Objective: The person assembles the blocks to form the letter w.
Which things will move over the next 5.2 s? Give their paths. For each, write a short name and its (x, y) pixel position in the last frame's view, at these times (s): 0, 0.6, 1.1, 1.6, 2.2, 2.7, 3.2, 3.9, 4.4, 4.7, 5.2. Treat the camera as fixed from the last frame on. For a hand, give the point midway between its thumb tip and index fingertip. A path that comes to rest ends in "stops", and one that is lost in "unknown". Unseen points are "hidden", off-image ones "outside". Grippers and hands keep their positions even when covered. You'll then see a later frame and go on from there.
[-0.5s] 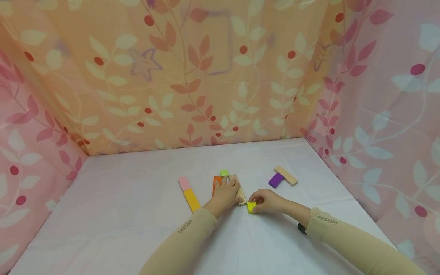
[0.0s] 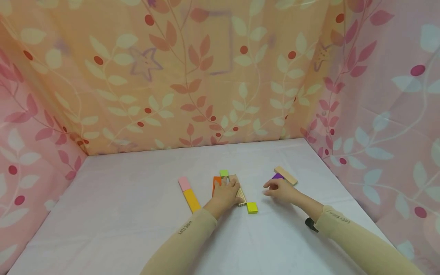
long plain wooden block: (286, 175) (286, 175) (286, 175) (285, 174) (285, 174) (281, 168) (267, 177) (259, 190) stops
right hand: (263, 192) (277, 180) (277, 180) unknown

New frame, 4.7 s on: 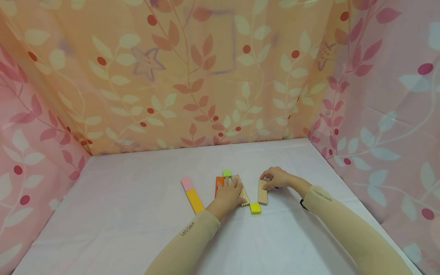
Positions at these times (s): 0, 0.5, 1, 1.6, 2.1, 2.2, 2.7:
purple rectangular block: (277, 183) (277, 183) (277, 183) (277, 181) (268, 168) (265, 168) hidden
right hand: (261, 185) (262, 187) (280, 173) (279, 181) (269, 165) (266, 166) unknown

